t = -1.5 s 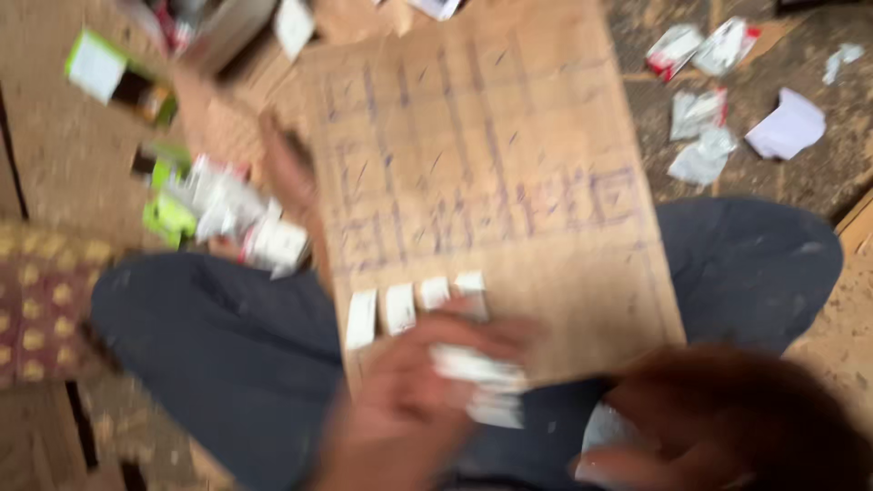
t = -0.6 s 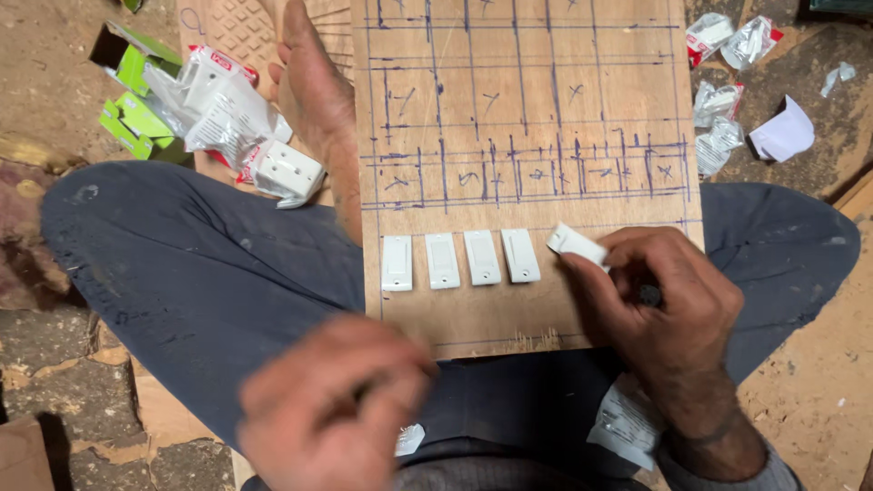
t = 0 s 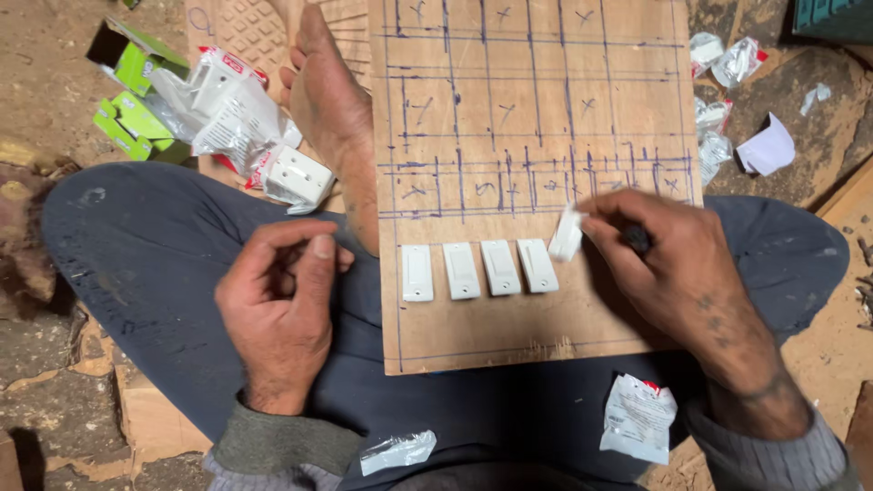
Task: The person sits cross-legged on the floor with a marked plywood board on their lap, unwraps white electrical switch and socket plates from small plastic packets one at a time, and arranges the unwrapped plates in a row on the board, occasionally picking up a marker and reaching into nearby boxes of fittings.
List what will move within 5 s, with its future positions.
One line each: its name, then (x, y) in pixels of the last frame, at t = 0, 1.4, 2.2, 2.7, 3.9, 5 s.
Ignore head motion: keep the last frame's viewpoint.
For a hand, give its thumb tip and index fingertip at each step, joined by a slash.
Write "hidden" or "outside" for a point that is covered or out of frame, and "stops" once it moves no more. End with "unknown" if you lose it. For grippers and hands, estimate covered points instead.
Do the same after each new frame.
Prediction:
marked plywood board: (539, 157) (538, 156) (530, 154) (524, 159) (524, 160) (456, 171)
white switch: (566, 233) (584, 268) (663, 260) (686, 261) (684, 245) (652, 288)
blue marker pen: (636, 240) (619, 279) (696, 273) (721, 278) (719, 266) (680, 298)
left hand: (328, 241)/(327, 227) (417, 327)/(412, 284) (414, 329)/(412, 286) (406, 329)/(404, 287) (408, 332)/(407, 287) (368, 370)/(323, 302)
right hand: (589, 225)/(583, 209) (560, 309)/(578, 240) (635, 293)/(664, 235) (657, 287)/(683, 234) (664, 254)/(707, 245) (626, 296)/(663, 279)

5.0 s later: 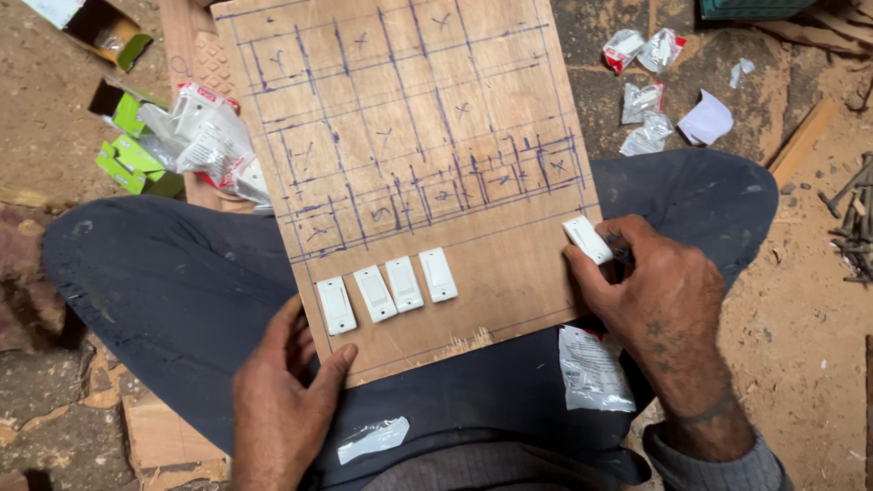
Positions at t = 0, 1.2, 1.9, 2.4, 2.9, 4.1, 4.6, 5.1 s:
white switch: (336, 306) (336, 306) (336, 306) (336, 306) (337, 308) (334, 309) (331, 323) (332, 310)
white switch: (375, 293) (375, 293) (375, 293) (375, 293) (375, 293) (375, 293) (376, 295) (399, 283)
white switch: (404, 284) (404, 284) (404, 284) (404, 284) (404, 284) (453, 271) stops
white switch: (438, 274) (438, 274) (510, 246) (517, 244) stops
blue marker pen: (618, 247) (500, 323) (555, 320) (549, 321) (522, 359) (493, 336) (460, 336) (428, 335)
left hand: (347, 352)/(304, 297) (406, 341)/(353, 267) (398, 340)/(357, 277) (399, 338)/(358, 276) (386, 328)/(353, 278) (383, 326)/(354, 275) (375, 341)/(343, 296) (367, 341)/(341, 294)
right hand: (570, 253)/(602, 234) (474, 310)/(481, 262) (530, 285)/(524, 265) (525, 290)/(518, 270) (485, 320)/(482, 296) (478, 310)/(467, 290) (411, 342)/(375, 301) (430, 324)/(401, 278)

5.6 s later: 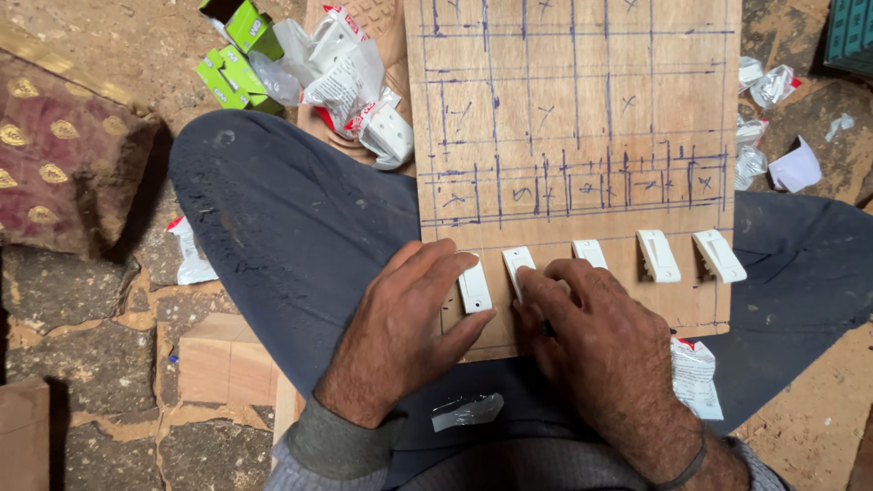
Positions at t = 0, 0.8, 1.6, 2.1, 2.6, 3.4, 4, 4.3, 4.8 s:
white switch: (473, 286) (458, 285) (456, 282) (456, 282) (456, 282) (456, 282) (457, 282) (460, 282) (464, 277)
white switch: (521, 274) (529, 272) (531, 275) (531, 275) (531, 275) (531, 275) (531, 275) (512, 279) (501, 276)
blue marker pen: (548, 327) (544, 321) hidden hidden outside (865, 236) (747, 268) (675, 287) (529, 326)
left hand: (486, 318)/(470, 259) (466, 317)/(460, 256) (459, 300)/(417, 227) (293, 188)/(230, 126) (278, 156)/(231, 118) (270, 158)/(228, 124) (477, 320)/(451, 251) (476, 317)/(451, 257) (482, 316)/(458, 253)
right hand: (527, 320)/(527, 274) (532, 314)/(523, 270) (552, 389)/(551, 357) outside (846, 205)/(840, 222) (838, 219)/(844, 230) (540, 321)/(538, 264) (524, 326)/(511, 269) (516, 321)/(508, 263)

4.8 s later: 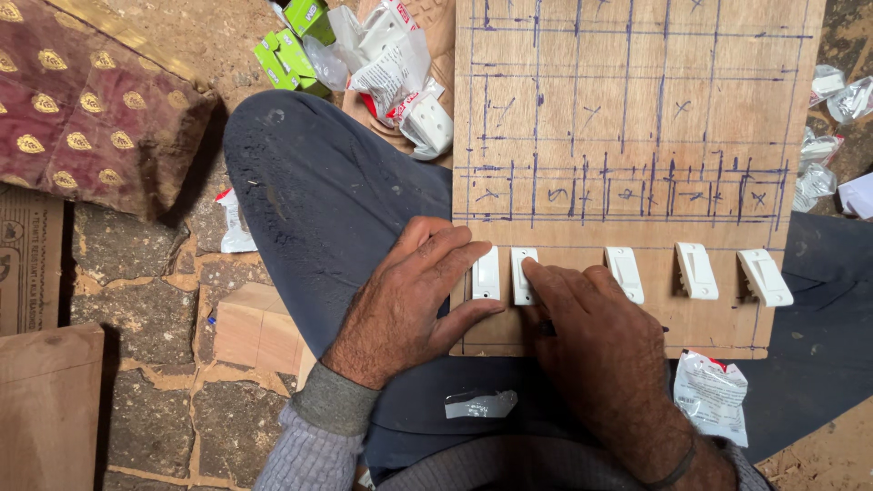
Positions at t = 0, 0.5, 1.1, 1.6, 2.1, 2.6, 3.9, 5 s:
white switch: (625, 273) (625, 273) (624, 273) (564, 278) stops
white switch: (697, 270) (697, 270) (697, 270) (697, 270) (697, 270) (697, 270) (602, 279) (607, 279)
white switch: (765, 277) (765, 277) (765, 277) (765, 277) (765, 277) (765, 277) (765, 277) (662, 288)
blue marker pen: (547, 329) (548, 323) (651, 320) (587, 327) (586, 326) (587, 322) (631, 334) (704, 339)
left hand: (499, 314)/(482, 248) (503, 314)/(484, 244) (508, 318)/(480, 226) (509, 320)/(480, 231) stops
right hand: (535, 323)/(532, 263) (529, 317)/(535, 260) (614, 309)/(628, 262) (565, 318)/(569, 263) (563, 318)/(569, 262) (566, 320)/(572, 259) (601, 317)/(613, 267) (664, 310)/(678, 269)

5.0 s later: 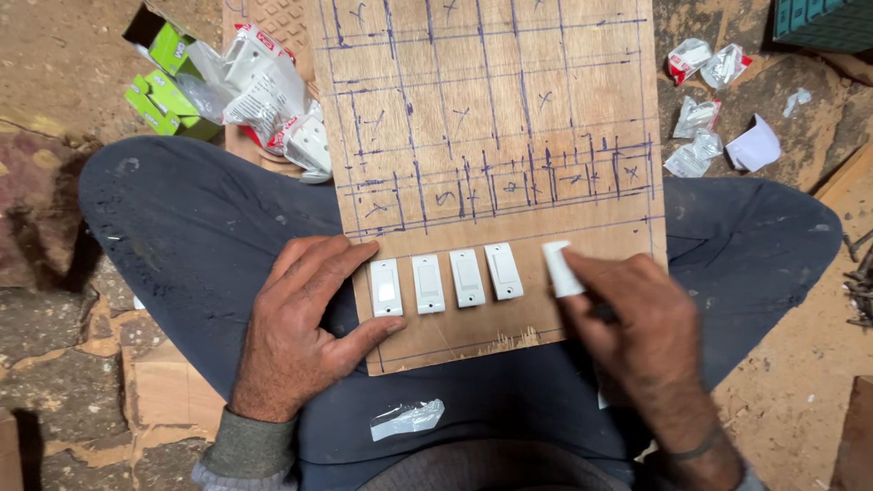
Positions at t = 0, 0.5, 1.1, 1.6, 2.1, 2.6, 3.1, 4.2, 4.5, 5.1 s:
white switch: (562, 269) (539, 265) stops
blue marker pen: (603, 311) (577, 307) (576, 307) (697, 275) (815, 130) (771, 116) (767, 130) (688, 155) (683, 143) (718, 16)
left hand: (403, 324)/(370, 247) (402, 325)/(369, 248) (404, 324)/(371, 248) (386, 319)/(352, 230) (222, 30)/(248, 24) (207, 58)/(225, 10) (240, 34)/(241, 11) (232, 73)/(245, 20) (241, 51)/(230, 20) outside
right hand: (567, 290)/(569, 248) (547, 297)/(548, 247) (542, 295)/(547, 246) (622, 293)/(648, 218) outside/(819, 123) (850, 124)/(775, 116) (771, 110)/(733, 111) (667, 142)/(663, 122) (657, 149)/(653, 128) (660, 29)/(665, 9)

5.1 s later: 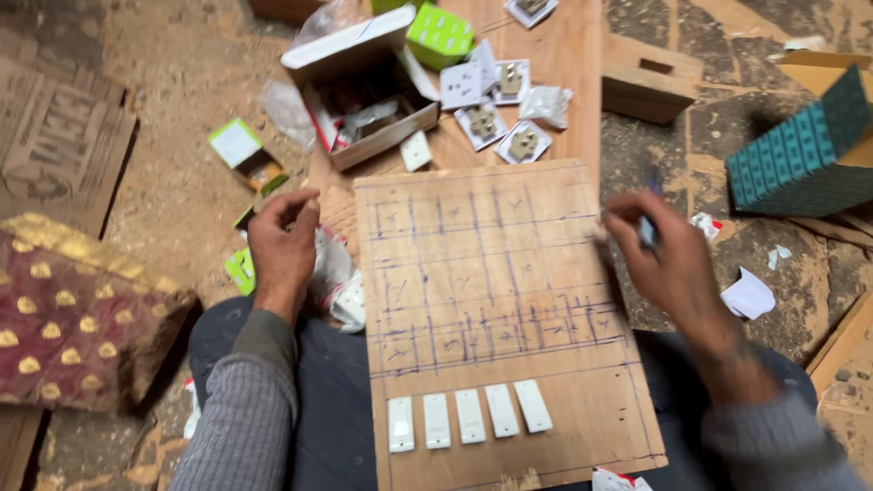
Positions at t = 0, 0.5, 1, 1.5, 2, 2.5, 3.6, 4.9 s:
white socket plate: (416, 150) (415, 152) (510, 160) (583, 401) stops
blue marker pen: (649, 218) (654, 272) (658, 330) (663, 391) (670, 417) (649, 420) (643, 403) hidden
left hand: (314, 203)/(314, 190) (313, 205)/(308, 200) (313, 212)/(307, 204) (310, 214)/(309, 215) (308, 212)/(309, 212) (305, 216)/(306, 218) (317, 212)/(297, 223) (304, 204)/(306, 199)
right hand: (609, 225)/(611, 212) (388, 147)/(428, 108) (520, 159)/(532, 151) (605, 403)/(631, 399) (589, 427)/(628, 404) (562, 449)/(603, 407) (561, 432)/(596, 387) outside

